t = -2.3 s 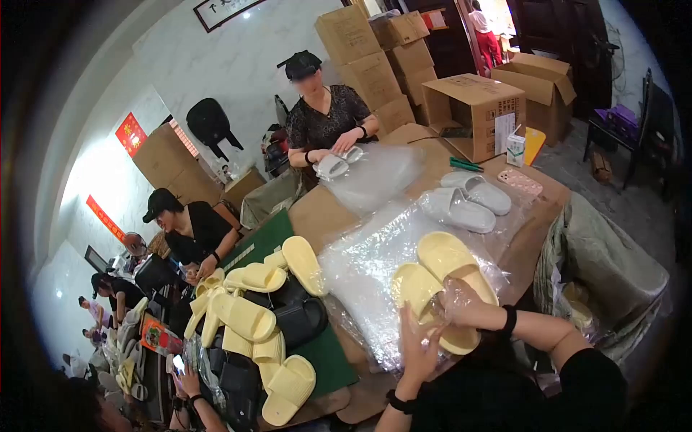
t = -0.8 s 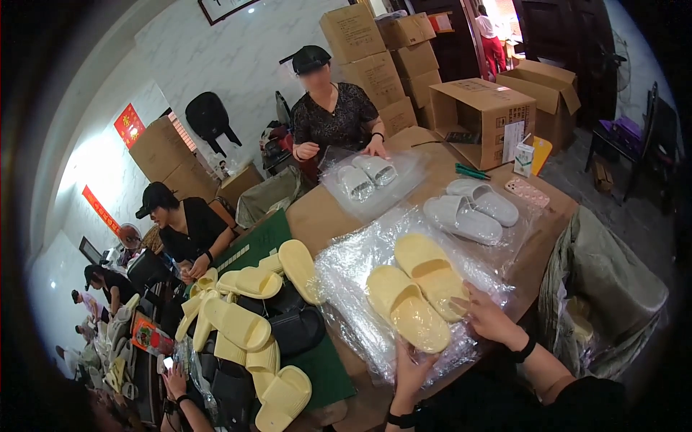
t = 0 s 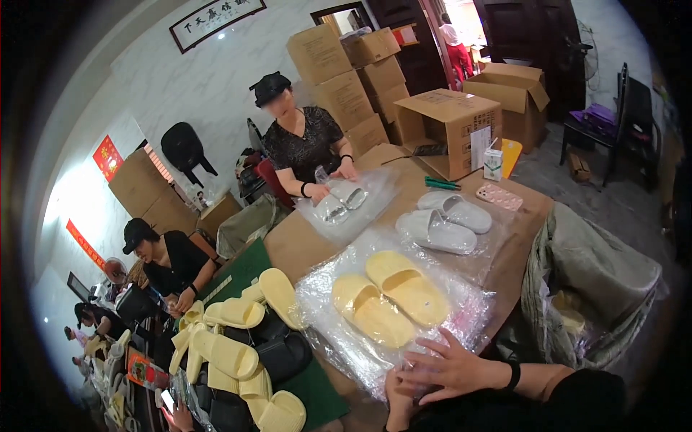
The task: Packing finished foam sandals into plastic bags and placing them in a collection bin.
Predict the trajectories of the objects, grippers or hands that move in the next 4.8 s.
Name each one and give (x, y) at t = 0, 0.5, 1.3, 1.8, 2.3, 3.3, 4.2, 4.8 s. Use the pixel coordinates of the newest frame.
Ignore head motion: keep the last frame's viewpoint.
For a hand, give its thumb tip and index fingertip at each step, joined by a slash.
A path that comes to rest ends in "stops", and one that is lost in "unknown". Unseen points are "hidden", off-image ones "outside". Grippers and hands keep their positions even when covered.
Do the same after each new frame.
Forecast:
pair of yellow foam sandals: (390, 297) (401, 303) (440, 211) stops
clear plastic bag: (398, 302) (407, 306) (453, 222) stops
pair of yellow foam sandals: (274, 408) (274, 408) (274, 418) (282, 397) (338, 318) (381, 316) (383, 306) (383, 304)
left hand: (416, 371)/(414, 364) (440, 370)/(424, 352) (306, 417)/(272, 424) (295, 404)/(288, 398) (353, 364)/(312, 347) (409, 370)/(386, 351) (423, 371)/(415, 354) (426, 368)/(417, 352)
right hand: (423, 394)/(404, 372) (457, 312)/(443, 290) (441, 334)/(426, 319) (421, 358)/(415, 350) (416, 362)/(408, 351) (411, 351)/(414, 348) (404, 335)/(397, 316) (372, 320)/(375, 299)

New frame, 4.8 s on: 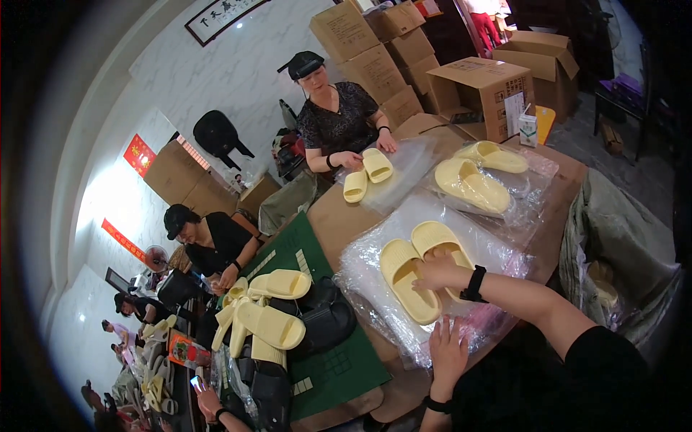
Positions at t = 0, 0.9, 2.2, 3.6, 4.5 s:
pair of yellow foam sandals: (426, 269) (498, 363) (495, 373) (492, 374) (499, 307)
left hand: (467, 335)/(458, 318) (445, 334)/(437, 319) (443, 332)/(439, 323) (439, 327)/(436, 318) (449, 323)/(445, 304)
right hand: (416, 286)/(418, 266) (528, 369)/(507, 361) (525, 378)/(504, 372) (522, 379)/(498, 373) (506, 328)/(508, 313)

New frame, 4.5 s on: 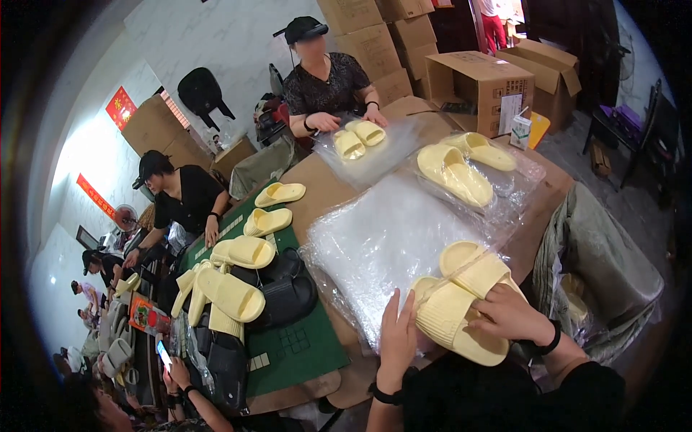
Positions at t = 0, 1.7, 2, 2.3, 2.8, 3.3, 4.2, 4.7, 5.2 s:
pair of yellow foam sandals: (468, 303) (412, 259) (415, 257) (398, 258) (397, 261) (397, 255) stops
left hand: (415, 313)/(413, 292) (414, 323)/(394, 308) (425, 323)/(397, 303) (418, 321)/(412, 309) (408, 321)/(412, 316) (402, 321)/(407, 317) (407, 324)/(411, 323) (401, 323)/(407, 321) (407, 324)/(414, 320)
right hand: (474, 327)/(477, 311) (408, 273)/(408, 265) (402, 276)/(400, 260) (408, 292)/(392, 268) (434, 308)/(428, 287) (420, 325)/(418, 313) (427, 315)/(428, 300) (410, 327)/(403, 316) (416, 353)/(409, 336)

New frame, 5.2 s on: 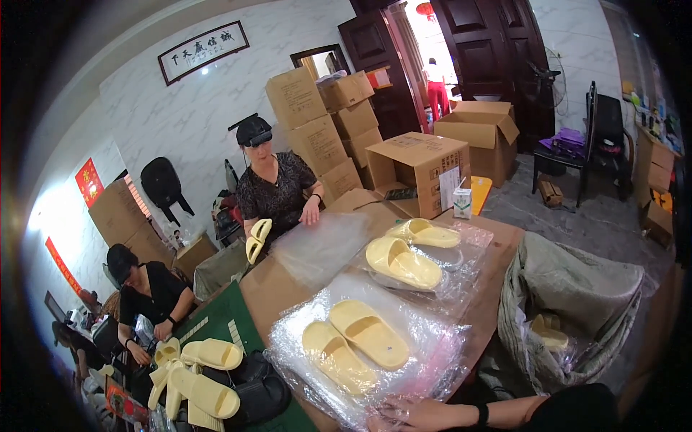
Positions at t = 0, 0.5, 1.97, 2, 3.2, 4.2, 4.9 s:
pair of yellow foam sandals: (355, 346) (370, 353) (397, 241) stops
clear plastic bag: (365, 350) (372, 355) (407, 252) (405, 252) (413, 254) stops
pair of yellow foam sandals: (208, 376) (208, 376) (208, 376) (208, 376) (207, 381) (176, 358) (357, 368)
left hand: (383, 405)/(389, 400) (401, 408)/(405, 398) (400, 416)/(380, 394) (400, 416)/(380, 394) (218, 385)/(192, 371) (153, 352)/(147, 345) (368, 363)/(356, 341)
right hand: (400, 428)/(388, 415) (416, 405)/(384, 394) (440, 260)/(412, 243) (440, 262)/(411, 245) (405, 387)/(379, 377) (407, 389)/(378, 377) (406, 384)/(398, 379)

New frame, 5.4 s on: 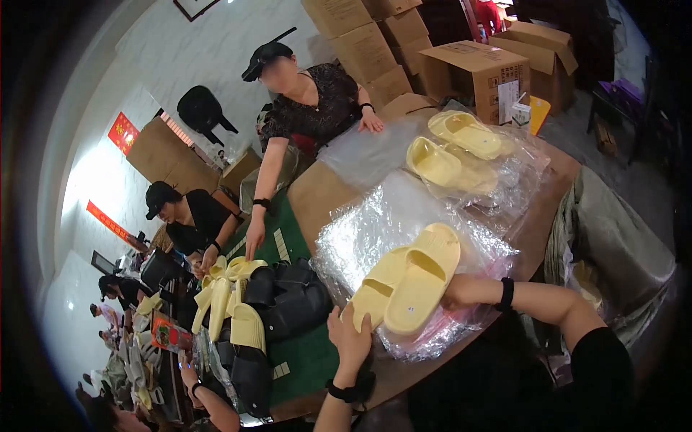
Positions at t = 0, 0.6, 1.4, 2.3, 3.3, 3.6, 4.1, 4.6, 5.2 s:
pair of yellow foam sandals: (405, 283) (428, 290) (422, 293) (428, 284) (425, 297) (477, 358) (466, 350) (470, 323) (460, 303)
clear plastic bag: hidden hidden hidden hidden (402, 262) (406, 267) (406, 261) (403, 271) (402, 280)
left hand: (365, 318)/(345, 304) (387, 339)/(384, 337) (408, 348)/(403, 344) (410, 326)/(395, 315) (431, 342)/(425, 322) (437, 340)/(424, 315) (410, 330)/(401, 309) (408, 324)/(407, 310) (433, 327)/(438, 314)
right hand: (451, 312)/(440, 299) (461, 288)/(463, 261) (460, 270)/(456, 249) (420, 298)/(425, 276) (443, 313)/(425, 293) (515, 360)/(478, 355) (495, 363)/(476, 357) (481, 343)/(494, 318) (465, 327)/(475, 307)

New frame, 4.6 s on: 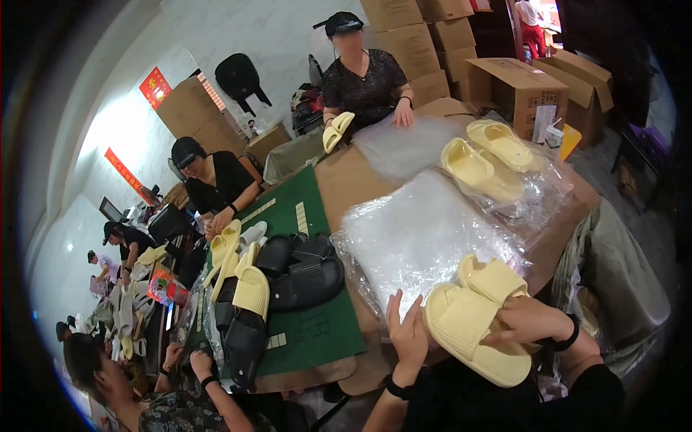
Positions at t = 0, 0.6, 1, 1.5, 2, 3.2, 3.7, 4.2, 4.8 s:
pair of yellow foam sandals: (480, 319) (473, 299) (447, 285) (448, 281) (435, 256) (428, 250) (426, 240) stops
left hand: (419, 311)/(421, 297) (443, 318)/(452, 305) (425, 315)/(388, 299) (429, 311)/(413, 292) (434, 308)/(428, 300) (425, 313)/(424, 309) (428, 313)/(430, 310) (423, 317)/(426, 307) (418, 318)/(421, 308)
right hand: (487, 342)/(501, 321) (474, 323)/(485, 307) (446, 307)/(450, 294) (444, 294)/(457, 279) (421, 270)/(431, 250) (461, 293)/(465, 274) (450, 302)/(450, 293) (426, 326)/(421, 314) (421, 324)/(422, 310)

